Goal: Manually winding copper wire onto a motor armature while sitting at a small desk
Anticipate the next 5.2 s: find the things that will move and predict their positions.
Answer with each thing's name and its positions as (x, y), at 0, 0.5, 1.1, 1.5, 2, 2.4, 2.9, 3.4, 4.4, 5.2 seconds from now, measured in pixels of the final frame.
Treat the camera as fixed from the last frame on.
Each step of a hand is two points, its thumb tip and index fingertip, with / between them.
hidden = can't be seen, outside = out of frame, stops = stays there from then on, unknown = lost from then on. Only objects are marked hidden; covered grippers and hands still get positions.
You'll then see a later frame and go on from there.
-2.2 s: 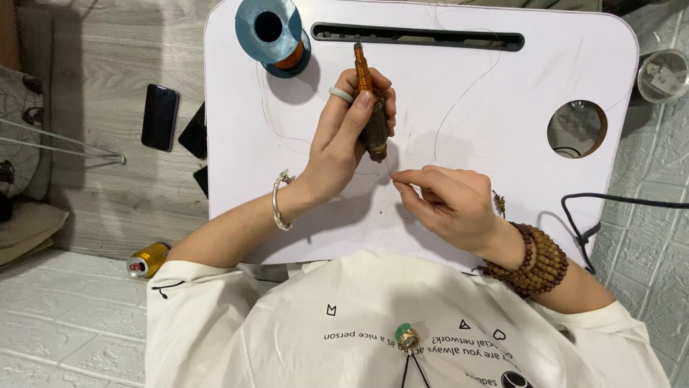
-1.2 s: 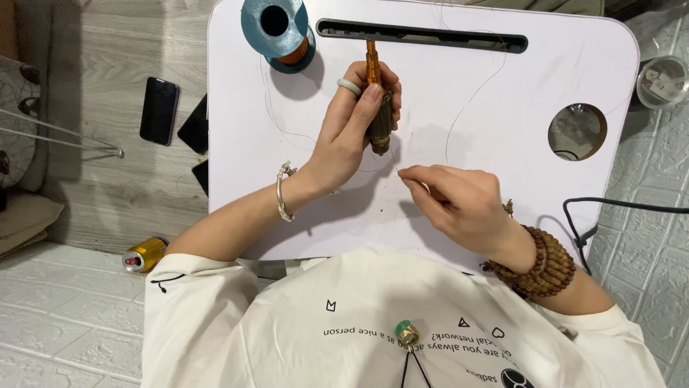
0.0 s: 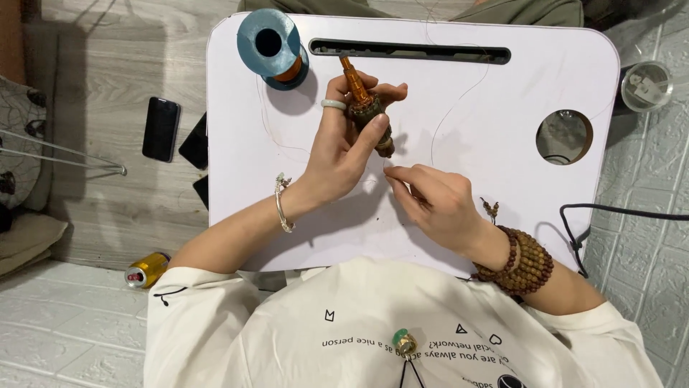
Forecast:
motor armature: (368, 113) (370, 118) (379, 114) (378, 112) (383, 108) (379, 102) (335, 40) outside (382, 65) (396, 81)
thin copper wire strand: (385, 167) (375, 160) (412, 134) (378, 154) (418, 114) (405, 131) (421, 78) (412, 103) (419, 156) (473, 70)
left hand: (384, 121)/(374, 84) (374, 114)/(366, 82) (396, 127)/(381, 95) (385, 123)/(364, 85) (394, 120)/(376, 85) (391, 123)/(360, 82) (362, 62)/(316, 18) outside (394, 80)/(370, 27) (410, 101)/(390, 50)
right hand: (393, 184)/(386, 172) (385, 169)/(378, 157) (419, 141)/(414, 138) (391, 159)/(379, 160) (430, 113)/(427, 112) (416, 137)/(409, 141) (436, 86)/(424, 88) (442, 98)/(429, 105) (440, 167)/(431, 169) (516, 57)/(502, 62)

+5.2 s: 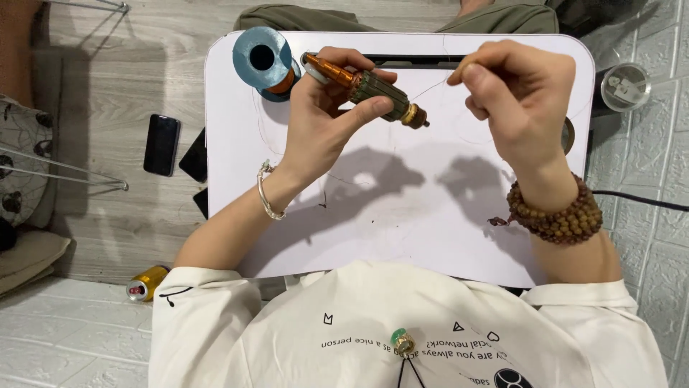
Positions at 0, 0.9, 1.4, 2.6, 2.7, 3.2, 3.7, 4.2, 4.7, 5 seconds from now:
motor armature: (374, 93) (369, 92) (365, 92) (377, 101) (382, 107) (365, 91) (363, 107) (373, 131) (377, 128) (392, 115)
thin copper wire strand: (437, 85) (418, 92) (377, 139) (408, 99) (409, 106) (392, 132) (391, 134) (397, 138) (397, 149) (405, 140)
left hand: (386, 109)/(367, 68) (386, 112)/(361, 69) (382, 114)/(350, 63) (380, 114)/(364, 73) (386, 120)/(375, 80) (386, 105)/(358, 69) (371, 115)/(352, 87) (381, 133)/(372, 106) (395, 146)/(379, 108) (406, 145)/(395, 96)
right hand: (470, 73)/(460, 78) (430, 85)/(430, 93) (392, 141)/(379, 145) (415, 109)/(401, 112) (419, 111)/(409, 111) (404, 124)/(395, 137) (391, 129)/(385, 132) (401, 142)/(392, 152) (387, 163)/(394, 159) (399, 142)/(400, 149)

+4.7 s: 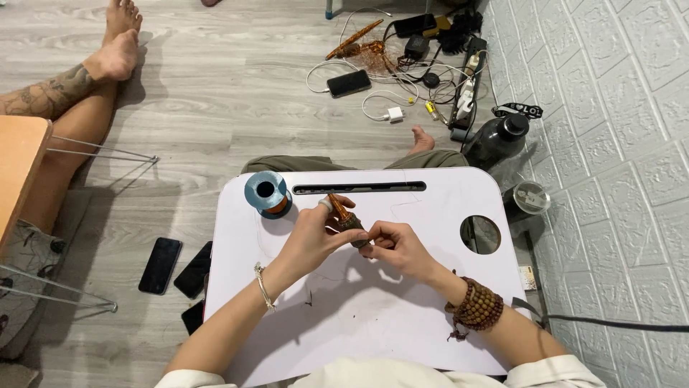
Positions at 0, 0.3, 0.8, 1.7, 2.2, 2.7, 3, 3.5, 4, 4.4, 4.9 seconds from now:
motor armature: (350, 224) (360, 215) (364, 230) (355, 213) (344, 212) (340, 211) (347, 215) (352, 214) (353, 226) (358, 226) (368, 228)
thin copper wire strand: (367, 240) (372, 233) (377, 237) (377, 226) (375, 226) (378, 225) (381, 223) (382, 222) (379, 232) (365, 186) (365, 186)
left hand: (364, 236)/(351, 210) (372, 235)/(362, 202) (354, 225)/(379, 220) (364, 224)/(364, 203) (362, 214)/(355, 197) (362, 216)/(351, 195) (366, 230)/(362, 199) (358, 222)/(366, 204) (365, 226)/(368, 215) (363, 224)/(362, 213) (370, 224)/(362, 215)
right hand: (360, 252)/(365, 248) (368, 234)/(370, 240) (379, 232)/(372, 244) (393, 228)/(385, 234) (394, 233)/(387, 242) (396, 233)/(390, 241) (402, 230)/(393, 233) (401, 227)/(391, 229) (392, 230)/(384, 236) (381, 232)/(377, 193) (372, 236)/(370, 211)

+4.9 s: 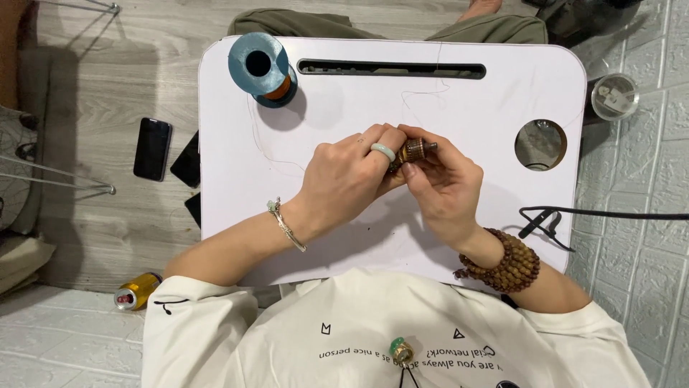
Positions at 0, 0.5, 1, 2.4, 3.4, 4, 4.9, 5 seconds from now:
motor armature: (403, 154) (409, 149) (386, 142) (389, 140) (382, 144) (383, 146) (374, 147) (375, 148)
thin copper wire strand: (409, 102) (409, 102) (406, 150) (408, 143) (408, 148) stops
left hand: (407, 151)/(397, 138) (407, 146)/(399, 132) (399, 152)/(396, 149) (390, 137)/(406, 134) (378, 136)/(401, 138) (380, 141)/(400, 145) (375, 140)/(394, 145) (373, 139)/(392, 145)
right hand: (406, 165)/(407, 128) (406, 160)/(407, 125) (411, 149)/(401, 146) (412, 142)/(410, 147) (410, 145)/(411, 150) (410, 147)/(410, 151) (405, 147)/(402, 152) (404, 146)/(402, 151)

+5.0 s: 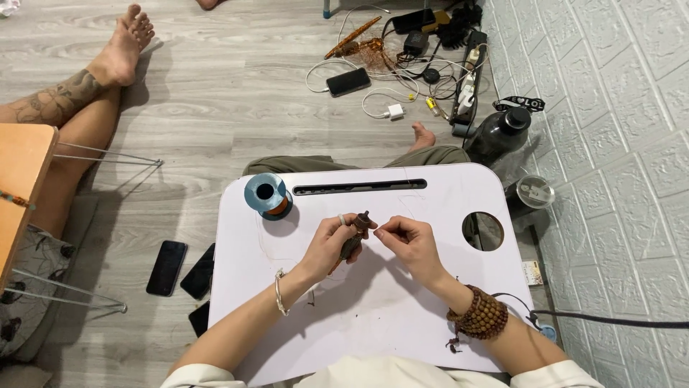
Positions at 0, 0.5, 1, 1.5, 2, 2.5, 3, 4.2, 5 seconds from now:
motor armature: (354, 234) (352, 230) (352, 227) (363, 227) (367, 226) (367, 229) (363, 230) (368, 233) (364, 228)
left hand: (352, 228)/(367, 231) (366, 239)/(366, 212) (363, 231)/(367, 210) (358, 220)/(372, 209) (369, 230)/(374, 207) (359, 222)/(376, 214) (372, 236)/(377, 217) (360, 228)/(375, 216) (367, 235)/(375, 214)

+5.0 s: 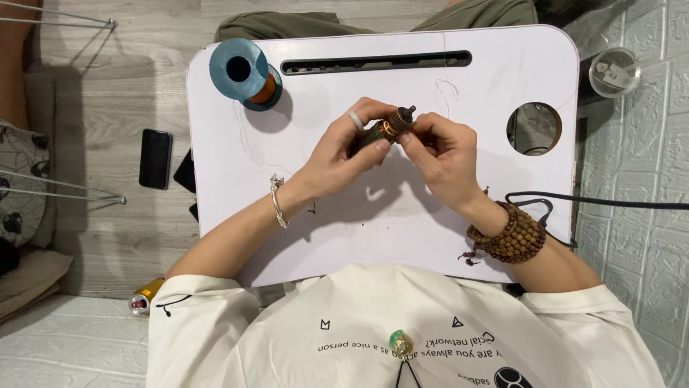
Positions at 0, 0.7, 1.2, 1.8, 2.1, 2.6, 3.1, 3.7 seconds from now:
left hand: (385, 143)/(397, 109) (370, 126)/(393, 105) (382, 135)/(397, 108) (381, 132)/(398, 105) (377, 130)/(395, 108) (377, 134)/(399, 111) (386, 143)/(393, 107) (376, 131)/(397, 103)

